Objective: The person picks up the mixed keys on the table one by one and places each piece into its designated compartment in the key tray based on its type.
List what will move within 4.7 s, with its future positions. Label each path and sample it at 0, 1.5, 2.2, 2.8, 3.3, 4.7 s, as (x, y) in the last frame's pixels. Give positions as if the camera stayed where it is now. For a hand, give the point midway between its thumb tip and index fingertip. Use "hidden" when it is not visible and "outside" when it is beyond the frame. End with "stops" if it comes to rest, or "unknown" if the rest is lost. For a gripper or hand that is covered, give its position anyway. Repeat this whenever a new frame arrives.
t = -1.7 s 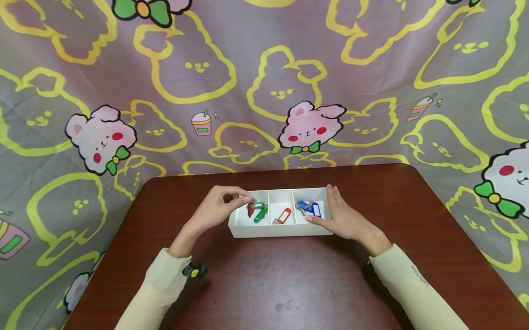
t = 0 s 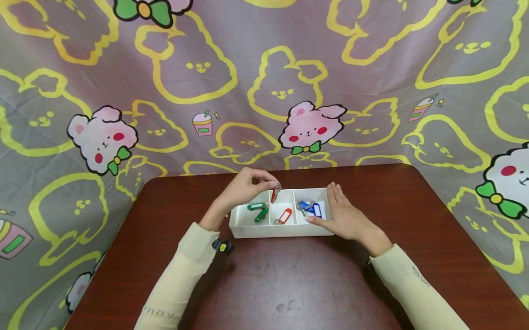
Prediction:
key with red tag: (275, 192) (284, 187) (285, 191) (283, 198) (280, 208) (280, 208)
left hand: (278, 186) (289, 179) (292, 181) (286, 190) (284, 187) (261, 196)

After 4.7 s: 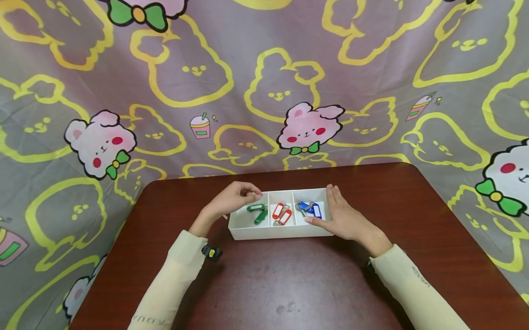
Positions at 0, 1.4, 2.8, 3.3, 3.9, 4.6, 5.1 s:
left hand: (259, 197) (235, 199) (218, 202) (218, 203) (218, 201) (216, 204) (217, 206)

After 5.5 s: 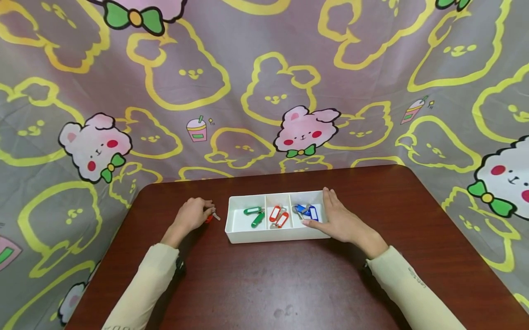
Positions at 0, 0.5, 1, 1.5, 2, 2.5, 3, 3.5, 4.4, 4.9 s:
key with red tag: (212, 216) (213, 216) (212, 215) (212, 213) (214, 209) (215, 208) (217, 205) (224, 199) (240, 194) (248, 195)
left hand: (213, 208) (213, 209) (212, 208) (214, 206) (213, 202) (212, 201) (214, 197) (221, 191) (239, 187) (247, 188)

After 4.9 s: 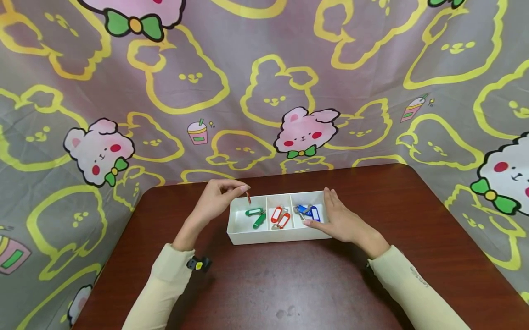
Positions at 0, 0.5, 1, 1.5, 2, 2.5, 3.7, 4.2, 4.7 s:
key with red tag: (248, 196) (257, 195) (265, 195) (272, 194) (279, 193) (283, 195) (285, 203) (280, 211) (280, 211)
left hand: (248, 189) (257, 189) (265, 188) (273, 186) (282, 185) (285, 186) (285, 195) (281, 194) (273, 196)

